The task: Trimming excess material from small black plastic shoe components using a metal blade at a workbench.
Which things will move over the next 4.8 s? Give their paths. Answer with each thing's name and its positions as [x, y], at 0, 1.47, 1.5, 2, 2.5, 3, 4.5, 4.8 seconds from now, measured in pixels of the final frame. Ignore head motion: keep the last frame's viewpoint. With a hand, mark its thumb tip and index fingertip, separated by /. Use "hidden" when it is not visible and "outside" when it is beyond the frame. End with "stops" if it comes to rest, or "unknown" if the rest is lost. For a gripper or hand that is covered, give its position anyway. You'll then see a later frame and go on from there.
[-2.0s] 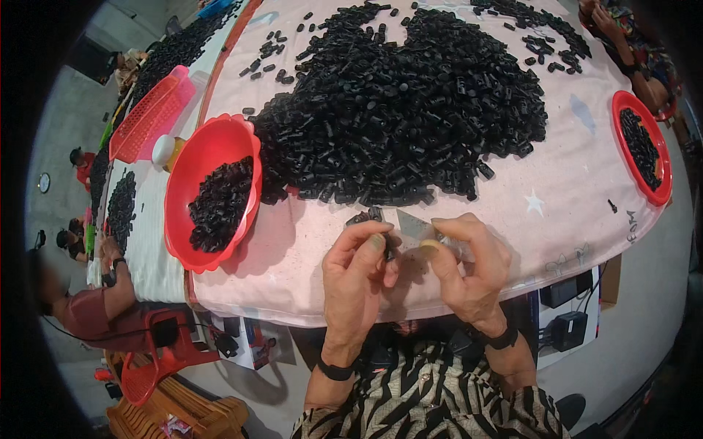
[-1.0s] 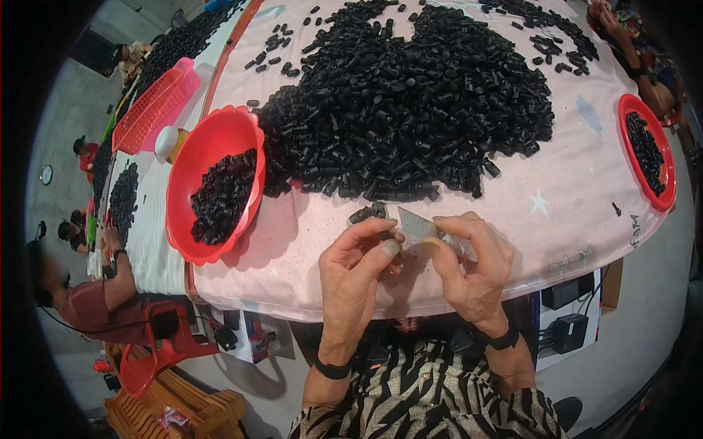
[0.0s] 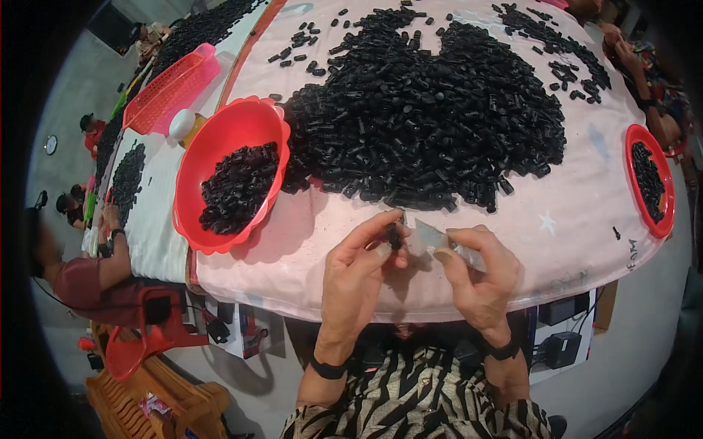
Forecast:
flat metal blade: [434, 238] [425, 252] [419, 254] [412, 257] [417, 248] [448, 236] [445, 234] [453, 223]
small black plastic part: [394, 236] [404, 233] [403, 235] [401, 239] [408, 261] [407, 246] hidden hidden
small black plastic part: [380, 218] [380, 218] [380, 218] [380, 218] [380, 218] [380, 218] [393, 227] [392, 236]
left hand: [387, 248]/[396, 213] [390, 248]/[403, 225] [389, 248]/[401, 224] [383, 248]/[395, 224] [400, 255]/[409, 233] [402, 254]/[405, 231] [390, 245]/[393, 214] [401, 253]/[393, 217]
right hand: [443, 252]/[454, 235] [426, 263]/[443, 247] [426, 263]/[442, 247] [416, 268]/[434, 252] [424, 258]/[439, 245] [452, 250]/[466, 233] [450, 252]/[464, 230] [454, 245]/[467, 222]

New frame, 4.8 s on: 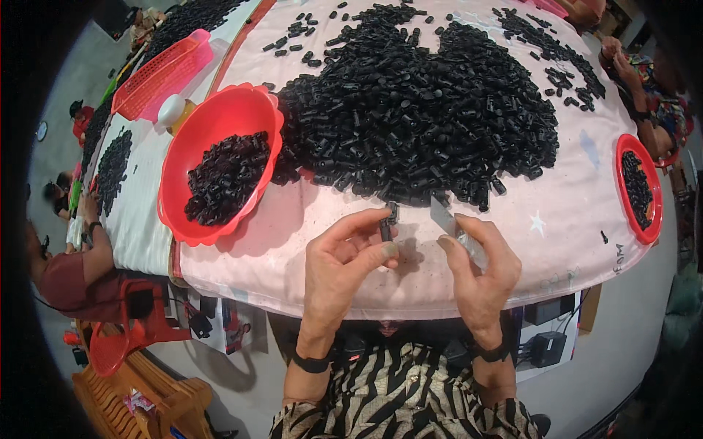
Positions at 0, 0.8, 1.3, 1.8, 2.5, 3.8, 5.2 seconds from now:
flat metal blade: [446, 221] [431, 218] [429, 218] [428, 220] [398, 251] stops
small black plastic part: [386, 232] [380, 236] [378, 235] [371, 235] [381, 230] [387, 235] [386, 236]
left hand: [394, 249]/[386, 213] [375, 236]/[377, 219] [368, 239]/[376, 211] [371, 243]/[376, 219] [366, 236]/[380, 214] [375, 246]/[387, 224] [375, 246]/[384, 224]
right hand: [446, 243]/[460, 220] [434, 236]/[448, 212] [438, 236]/[448, 215] [435, 238]/[446, 216] [403, 266]/[418, 244] [401, 261]/[419, 249] [400, 264]/[416, 250]

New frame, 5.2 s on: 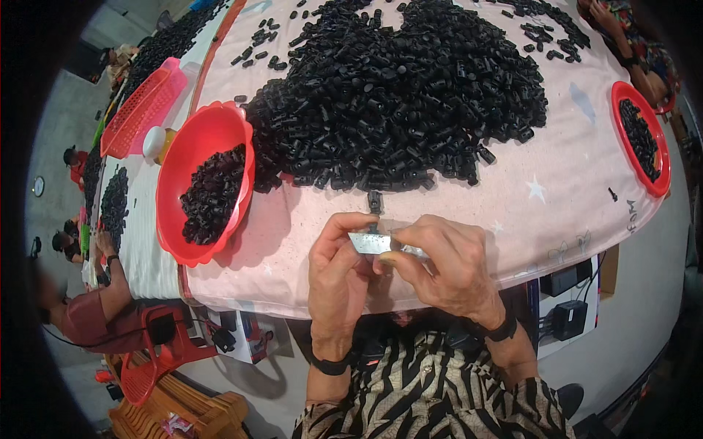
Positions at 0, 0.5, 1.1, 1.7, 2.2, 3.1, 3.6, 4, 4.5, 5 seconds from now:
flat metal blade: [379, 244] [415, 215] [411, 219] [410, 219] [420, 214] [422, 217] [419, 214] [390, 240] [379, 245] [376, 241]
small black plastic part: [375, 202] [375, 202] [375, 202] [375, 202] [363, 213] [344, 231] [345, 229] [369, 218] [367, 226] [370, 227]
left hand: [360, 240]/[367, 215] [357, 233]/[366, 213] [377, 244]/[372, 212] [173, 216]/[163, 208] [376, 208]/[375, 192] [328, 232]/[340, 211] [342, 239]/[346, 215] [353, 228]/[366, 204] [351, 236]/[364, 212] [357, 241]/[367, 219]
right hand: [389, 255]/[402, 238] [422, 228]/[435, 214] [420, 231]/[432, 216] [415, 236]/[431, 219] [423, 234]/[438, 217] [427, 233]/[440, 216] [425, 229]/[439, 212] [398, 250]/[410, 233] [391, 255]/[402, 239] [384, 253]/[400, 242]

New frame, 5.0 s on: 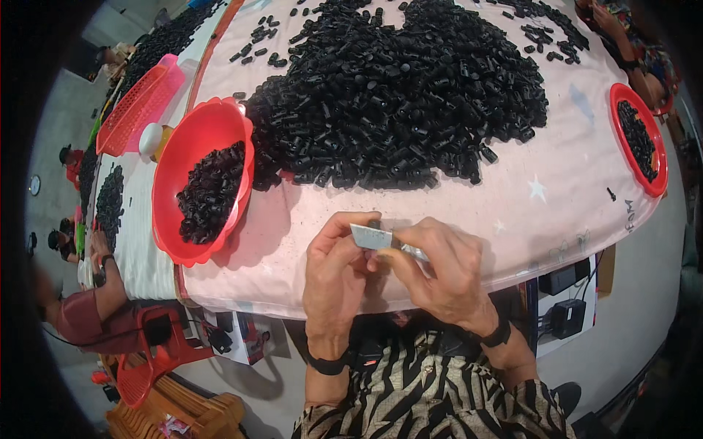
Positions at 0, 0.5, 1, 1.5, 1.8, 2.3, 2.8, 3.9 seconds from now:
flat metal blade: [380, 239] [383, 249] [378, 242] [378, 244] [377, 246] [378, 247] [410, 232] [435, 213]
right hand: [388, 251]/[404, 240] [389, 260]/[406, 246] [387, 257]/[405, 241] [386, 258]/[403, 244] [387, 257]/[402, 245] [386, 259]/[402, 245] [414, 248]/[431, 231] [445, 229]/[454, 216]

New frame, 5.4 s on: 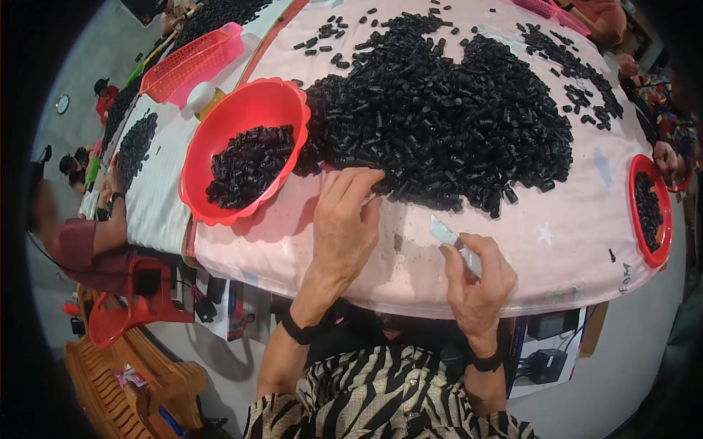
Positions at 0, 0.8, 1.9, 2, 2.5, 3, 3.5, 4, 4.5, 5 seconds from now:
small black plastic part: [381, 189] [390, 220] [397, 241] [397, 239] [394, 234] [394, 237] [386, 241] [387, 233] stops
left hand: [368, 197]/[378, 174] [380, 226]/[388, 205] [387, 233]/[400, 223] [387, 232]/[399, 219] [393, 243]/[399, 219] [396, 249]/[397, 219] [375, 231]/[391, 220] [388, 243]/[395, 219] [386, 241]/[394, 212] [389, 246]/[394, 219]

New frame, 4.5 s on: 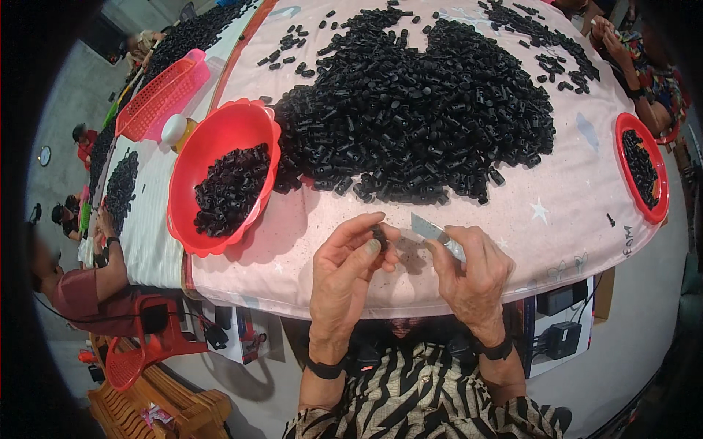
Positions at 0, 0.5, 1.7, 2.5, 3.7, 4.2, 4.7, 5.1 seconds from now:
flat metal blade: [431, 230] [430, 230] [400, 256] [399, 257] [400, 253] [400, 255] [402, 252] [403, 249]
left hand: [374, 246]/[378, 215] [377, 251]/[379, 222] [374, 239]/[387, 224] [377, 240]/[387, 223] [374, 243]/[388, 229] [373, 239]/[386, 224] stops
right hand: [436, 242]/[451, 235] [435, 244]/[451, 234] [406, 268]/[423, 253] [404, 269]/[422, 255] [406, 266]/[423, 251] [406, 267]/[421, 253] [407, 265]/[421, 252] [408, 262]/[424, 247]

